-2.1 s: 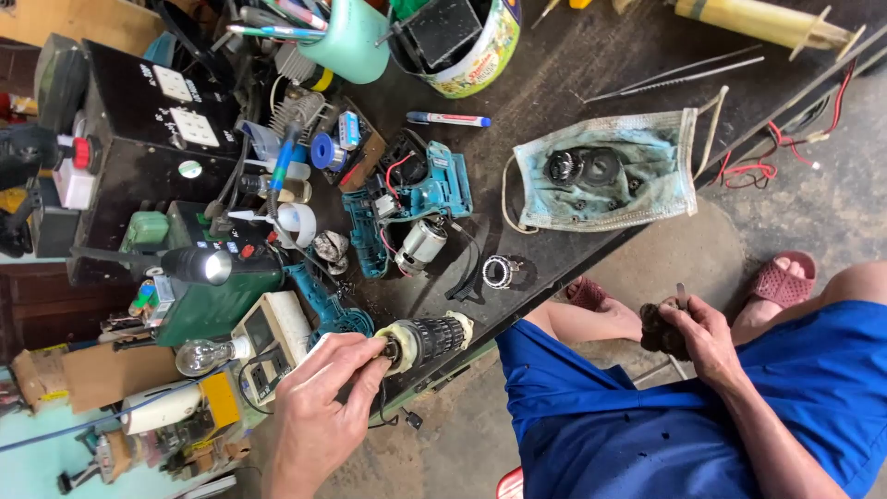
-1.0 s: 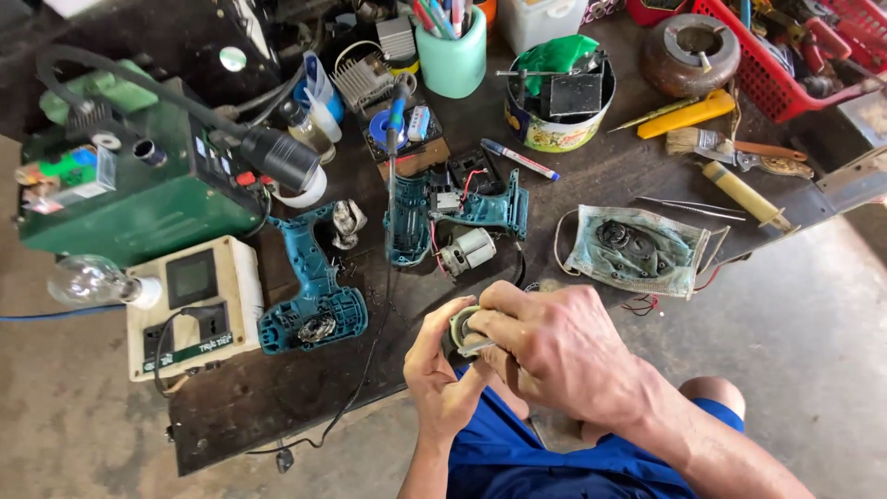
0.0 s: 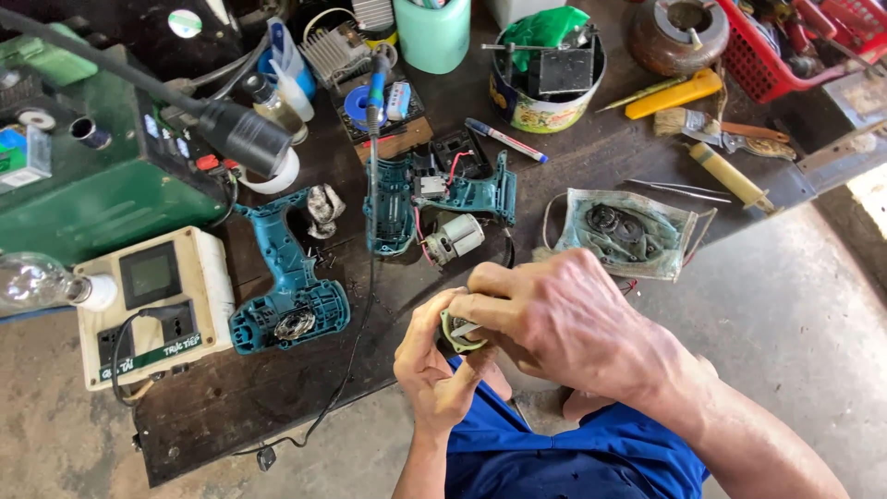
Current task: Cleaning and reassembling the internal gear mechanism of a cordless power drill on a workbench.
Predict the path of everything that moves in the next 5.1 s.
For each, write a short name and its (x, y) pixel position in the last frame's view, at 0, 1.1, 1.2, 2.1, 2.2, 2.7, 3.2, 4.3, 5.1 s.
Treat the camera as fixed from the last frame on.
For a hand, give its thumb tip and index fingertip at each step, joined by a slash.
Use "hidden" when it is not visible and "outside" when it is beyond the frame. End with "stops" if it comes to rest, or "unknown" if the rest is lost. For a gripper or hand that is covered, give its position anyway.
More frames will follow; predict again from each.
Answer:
black drill chuck and gearbox assembly: (460, 330) (444, 330) (444, 330) (463, 324) (464, 322) (467, 376) (458, 378) (463, 386) (490, 404)
white plastic gear housing ring: (476, 332) (476, 332) (476, 332) (505, 327) (506, 329) hidden hidden (504, 394) (507, 406)
dirty brown rag: hidden (749, 165) (735, 164) (728, 168) stops
flat steel tweezers: (467, 328) (785, 142) (781, 143) (733, 156) stops
left hand: (486, 345)/(461, 296) (449, 389)/(389, 345) (439, 393)/(389, 356) (515, 330)/(490, 300) (516, 330)/(490, 300) (551, 364)/(522, 334) (545, 372)/(521, 347) (543, 370)/(513, 349) (544, 388)/(522, 372)
right hand: (500, 316)/(459, 307) (769, 138)/(756, 141) (750, 142)/(742, 134) (546, 350)/(558, 324) (505, 363)/(527, 315) (474, 371)/(481, 333) (471, 382)/(487, 365) (481, 394)/(502, 390) (482, 407)/(480, 391)

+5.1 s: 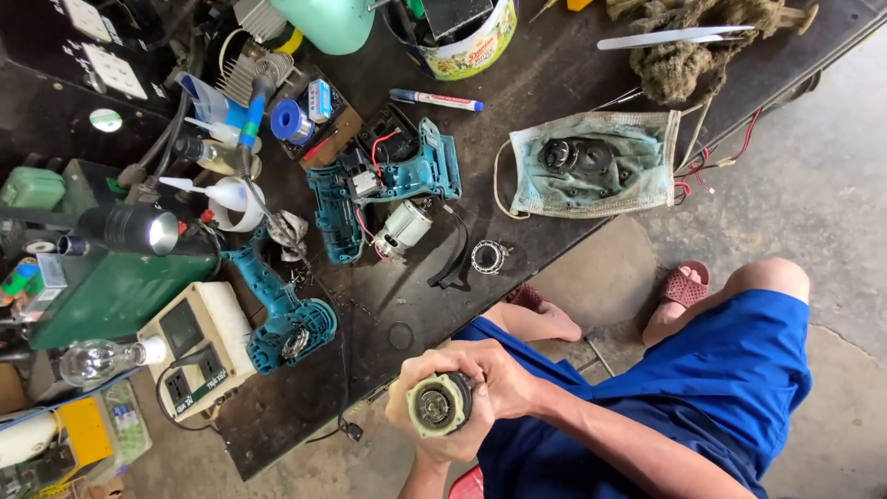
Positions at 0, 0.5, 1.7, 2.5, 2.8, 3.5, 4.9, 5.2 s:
black drill chuck and gearbox assembly: (441, 402) (434, 409) (379, 356) (392, 322) stops
white plastic gear housing ring: (474, 393) (482, 397) (496, 392) (502, 371) (504, 371) (472, 380) (481, 382) (473, 384)
left hand: (465, 390)/(437, 379) (482, 394)/(456, 376) (419, 331)/(389, 321) (426, 314)/(381, 283) (413, 418)/(398, 404) (453, 391)/(459, 354) (482, 397)/(461, 364) (452, 397)/(454, 359)
right hand: (439, 404)/(443, 385) (459, 411)/(481, 399) (483, 412)/(495, 370) (498, 410)/(489, 351) (497, 401)/(492, 343) (498, 401)/(483, 341) (503, 406)/(476, 349) (484, 406)/(473, 343)

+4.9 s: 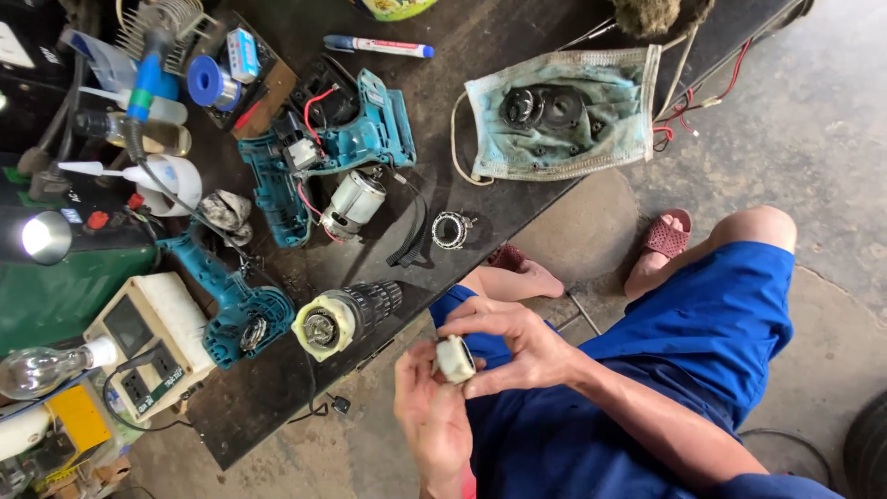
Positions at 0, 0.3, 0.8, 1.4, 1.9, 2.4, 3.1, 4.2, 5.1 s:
white plastic gear housing ring: (455, 359) (447, 360) (454, 351) (483, 324) (461, 338) (462, 353) (461, 356) (475, 342) (576, 298)
thin dark metal washer: hidden hidden hidden (379, 337) (445, 379) (455, 361) (454, 364) (350, 360) hidden
left hand: (453, 379)/(430, 345) (424, 379)/(425, 338) (424, 384)/(408, 354) (389, 349)/(379, 344) (442, 386)/(440, 377) (449, 365)/(438, 358) (446, 361)/(433, 358) (341, 360)/(341, 361) (485, 238)/(431, 221)
right hand: (471, 393)/(441, 333) (452, 392)/(438, 326) (473, 374)/(445, 325) (513, 331)/(461, 293) (462, 354)/(460, 312) (462, 374)/(463, 331) (462, 381)/(461, 335) (477, 368)/(470, 317) (612, 300)/(552, 263)

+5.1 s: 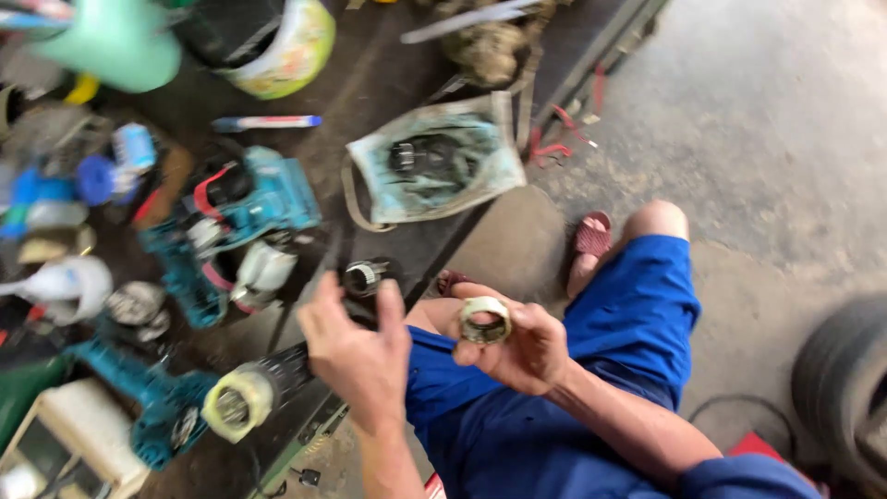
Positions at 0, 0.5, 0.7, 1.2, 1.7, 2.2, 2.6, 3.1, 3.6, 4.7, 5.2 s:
white plastic gear housing ring: (484, 320) (492, 317) (486, 324) (427, 398) (437, 385) (439, 381) (430, 377) (432, 382) (456, 390) (442, 395) (435, 370)
toothed metal ring gear: (362, 279) (399, 349) (415, 396) outside (386, 480) (399, 439) (414, 414) (383, 446) (413, 469) (375, 464) (409, 415)
left hand: (387, 283)/(334, 276) (428, 349)/(388, 329) (450, 400)/(406, 370) (387, 482)/(363, 451) (427, 479)/(387, 428) (435, 435)/(392, 402) (443, 416)/(404, 396) (422, 445)/(372, 421) (445, 465)/(395, 439) (410, 457)/(343, 448) (434, 415)/(392, 413)
right hand: (513, 316)/(458, 292) (520, 309)/(460, 294) (511, 318)/(455, 297) (448, 373)/(388, 370) (456, 364)/(399, 359) (467, 367)/(411, 356) (459, 368)/(406, 361) (452, 360)/(399, 364) (474, 374)/(436, 373) (473, 387)/(418, 385) (462, 362)/(415, 354)

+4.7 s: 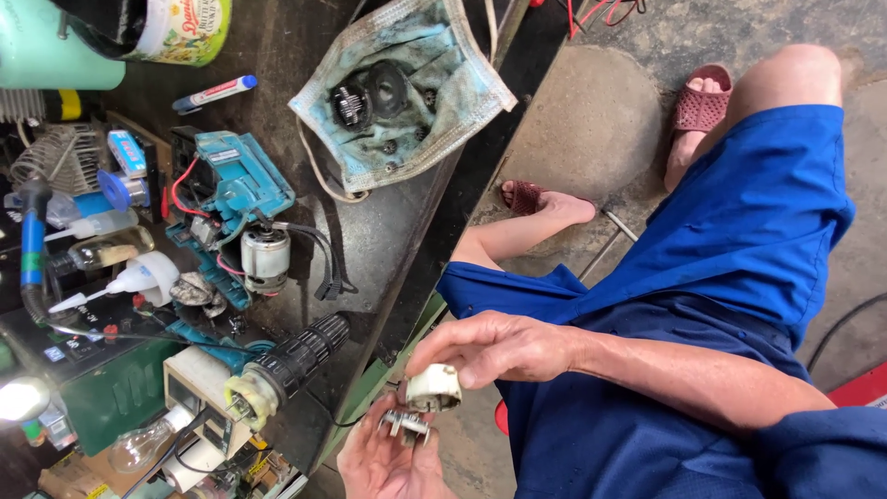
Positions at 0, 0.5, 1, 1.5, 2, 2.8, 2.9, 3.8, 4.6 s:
white plastic gear housing ring: (434, 387) (433, 353) (431, 361) (426, 353) (426, 352) (430, 356) (433, 356) (437, 372) (429, 360)
toothed metal ring gear: (406, 424) (423, 388) (417, 402) (419, 367) (422, 360) (423, 365) (428, 364) (437, 372) (431, 358)
left hand: (433, 423)/(367, 417) (446, 391)/(394, 397) (477, 395)/(419, 420) (423, 386)/(418, 385) (427, 389)/(429, 380) (430, 397)/(427, 385) (439, 394)/(434, 387) (462, 379)/(415, 359) (452, 359)/(416, 345)
right hand: (465, 380)/(412, 373) (461, 343)/(412, 335) (456, 345)/(409, 341) (453, 348)/(410, 330) (456, 350)/(412, 329) (461, 364)/(419, 335) (465, 361)/(419, 333) (461, 358)/(423, 339) (455, 353)/(447, 355)

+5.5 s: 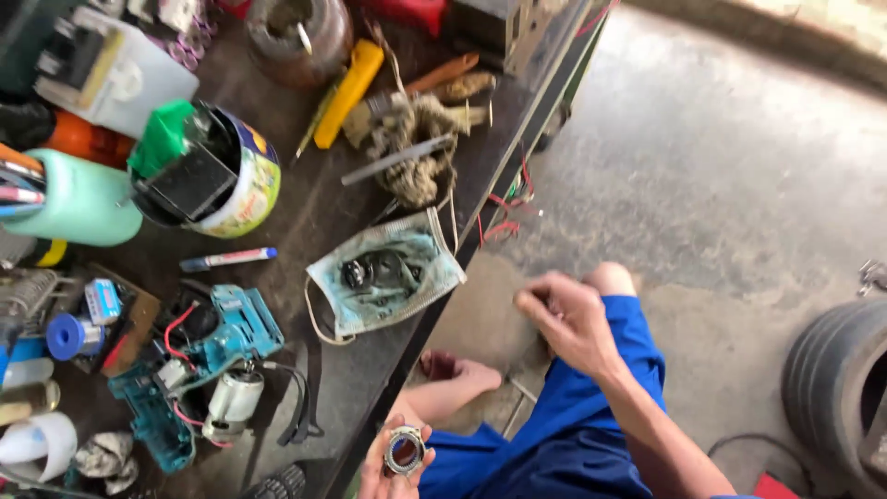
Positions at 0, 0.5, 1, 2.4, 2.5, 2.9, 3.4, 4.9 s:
white plastic gear housing ring: (403, 450) (419, 444) (393, 447) (429, 412) (425, 412) (430, 421) (436, 417) (402, 407)
toothed metal ring gear: (403, 450) (419, 444) (395, 447) hidden hidden hidden hidden (451, 405)
dirty brown rag: (413, 155) (413, 155) (444, 127) (426, 363) (428, 362) (442, 379) (438, 380) (469, 443)
flat steel tweezers: (396, 159) (396, 159) (308, 154) (330, 199) stops
left hand: (392, 466)/(389, 427) (417, 469)/(410, 428) (388, 467)/(377, 430) (452, 430)/(431, 413) (446, 435)/(426, 416) (452, 450)/(429, 433) (457, 442)/(440, 432) (409, 435)/(405, 409)
right hand: (520, 298)/(521, 303) (383, 183)/(386, 136) (292, 165)/(278, 152) (458, 395)/(460, 382) (459, 394)/(456, 380) (454, 414)/(448, 383) (456, 380)/(458, 382) (477, 410)/(446, 409)

